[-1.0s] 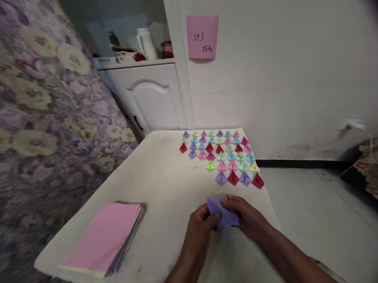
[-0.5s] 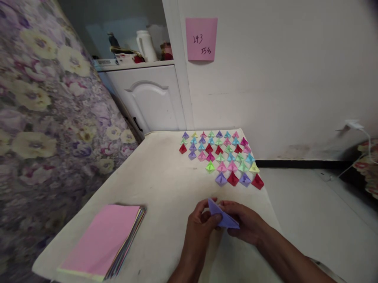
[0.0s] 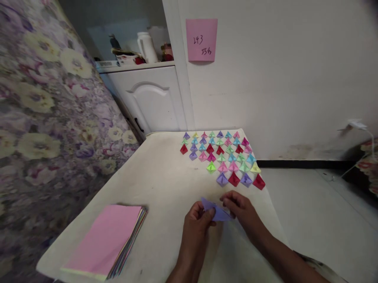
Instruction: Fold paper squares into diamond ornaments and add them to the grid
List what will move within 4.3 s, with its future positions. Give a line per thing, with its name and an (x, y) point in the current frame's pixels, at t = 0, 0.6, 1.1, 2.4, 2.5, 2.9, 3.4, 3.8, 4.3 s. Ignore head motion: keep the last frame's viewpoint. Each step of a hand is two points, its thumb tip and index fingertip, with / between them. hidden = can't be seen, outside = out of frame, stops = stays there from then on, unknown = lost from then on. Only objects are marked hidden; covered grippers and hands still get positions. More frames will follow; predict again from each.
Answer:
purple folded paper: (216, 211) (208, 206) (208, 207) (213, 211) (213, 212) (212, 210) stops
left hand: (215, 208)/(214, 207) (211, 207)/(209, 206) (214, 210)/(211, 204) (218, 213)/(215, 209) (217, 212)/(215, 215) (217, 211)/(218, 215) (217, 211)/(216, 212) (217, 212)/(217, 214) (218, 214)/(218, 217)
right hand: (222, 200)/(222, 203) (218, 207)/(215, 214) (218, 210)/(219, 217) (220, 212)/(223, 215) (221, 211)/(223, 215) (222, 210)/(221, 207) (224, 209)/(221, 211) (224, 209)/(221, 211) (224, 213)/(223, 211)

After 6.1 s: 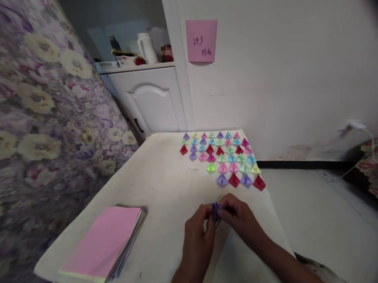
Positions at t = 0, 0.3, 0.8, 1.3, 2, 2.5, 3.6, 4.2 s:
purple folded paper: (216, 211) (218, 207) (218, 210) (210, 204) (210, 204) (210, 205) (210, 205) (223, 212)
left hand: (216, 214)/(221, 211) (218, 213)/(222, 211) (223, 216)/(222, 214) (211, 208)/(210, 207) (213, 207)/(211, 207) (212, 207)/(211, 207) (211, 208)/(212, 209) (214, 212)/(218, 202)
right hand: (219, 211)/(222, 214) (221, 211)/(224, 212) (223, 210)/(227, 214) (223, 210)/(220, 200) (222, 210)/(223, 207) (221, 211)/(222, 207) (230, 195)/(228, 202) (223, 204)/(227, 212)

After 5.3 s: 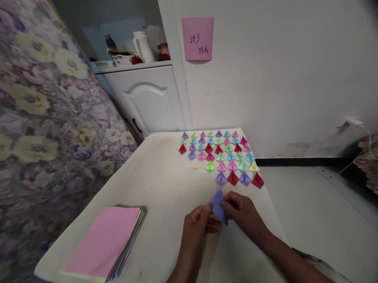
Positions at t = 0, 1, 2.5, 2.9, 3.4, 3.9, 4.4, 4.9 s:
left hand: (212, 205)/(217, 214) (210, 206)/(211, 214) (215, 211)/(212, 215) (217, 214)/(214, 217) (218, 214)/(214, 218) (218, 214)/(215, 218) (219, 215)/(217, 219) (216, 211)/(216, 216)
right hand: (222, 203)/(226, 210) (218, 208)/(222, 214) (218, 211)/(217, 209) (221, 210)/(222, 212) (222, 213)/(222, 216) (223, 213)/(222, 214) (224, 212)/(223, 213) (223, 210)/(220, 203)

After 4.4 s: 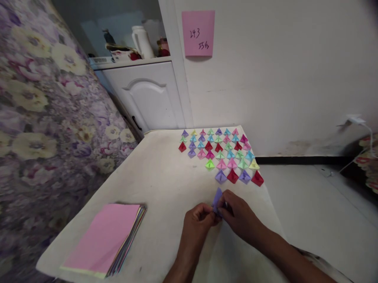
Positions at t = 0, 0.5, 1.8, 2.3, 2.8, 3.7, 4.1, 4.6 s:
purple folded paper: (217, 202) (216, 201) (211, 196) (206, 206) (205, 207) (213, 209) (211, 206) (209, 202)
left hand: (218, 212)/(216, 216) (215, 208)/(215, 213) (208, 204)/(208, 210) (218, 209)/(216, 210) (211, 207)/(212, 211) (219, 212)/(217, 219) (214, 209)/(212, 218) (210, 205)/(207, 218)
right hand: (224, 210)/(222, 210) (223, 207)/(219, 201) (219, 202)/(221, 209) (220, 213)/(222, 218) (220, 211)/(222, 214) (219, 209)/(221, 212) (219, 208)/(223, 212) (222, 204)/(225, 209)

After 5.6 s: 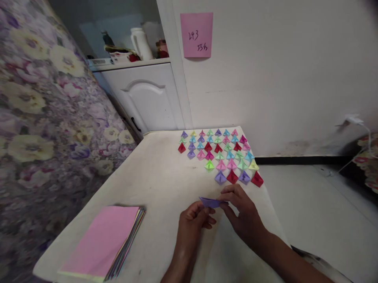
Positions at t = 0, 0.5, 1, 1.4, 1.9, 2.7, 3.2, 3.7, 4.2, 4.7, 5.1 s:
purple folded paper: (211, 203) (211, 204) (211, 204) (213, 205) (214, 209) (216, 204) (215, 211) (215, 213) (213, 208) (214, 203) (214, 206)
left hand: (212, 208)/(213, 209) (213, 209)/(214, 209) (211, 209)/(214, 208) (213, 210)/(216, 208) (214, 213)/(219, 206) (210, 216)/(211, 193) (214, 214)/(215, 216) (212, 208)/(211, 217) (213, 208)/(207, 200) (214, 207)/(216, 213) (217, 210)/(217, 216)
right hand: (225, 204)/(218, 203) (224, 204)/(218, 205) (225, 204)/(219, 206) (223, 208)/(220, 208) (220, 212)/(213, 214) (224, 211)/(222, 214) (221, 217)/(220, 223) (218, 213)/(219, 219) (217, 211)/(215, 193) (215, 208)/(219, 208) (219, 203)/(221, 207)

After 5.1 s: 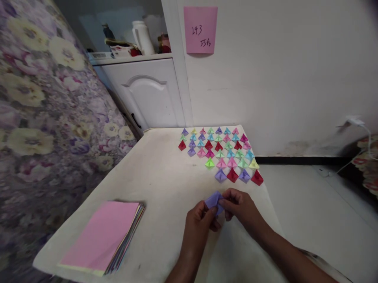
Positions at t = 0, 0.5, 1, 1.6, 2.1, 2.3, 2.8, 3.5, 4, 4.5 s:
purple folded paper: (215, 203) (218, 206) (221, 207) (221, 207) (216, 200) (218, 201) (216, 203) (215, 207) stops
left hand: (218, 207)/(218, 212) (220, 209)/(220, 217) (221, 211)/(220, 222) (218, 210)/(218, 222) (215, 208)/(216, 219) (221, 212)/(218, 222) (221, 213)/(217, 220) (219, 210)/(217, 215) stops
right hand: (220, 200)/(222, 204) (221, 202)/(223, 200) (222, 200)/(223, 196) (223, 197)/(226, 201) (217, 206)/(218, 209) (219, 205)/(220, 209) (219, 207)/(218, 210) (221, 204)/(221, 198) (219, 205)/(221, 202) (218, 207)/(220, 207)

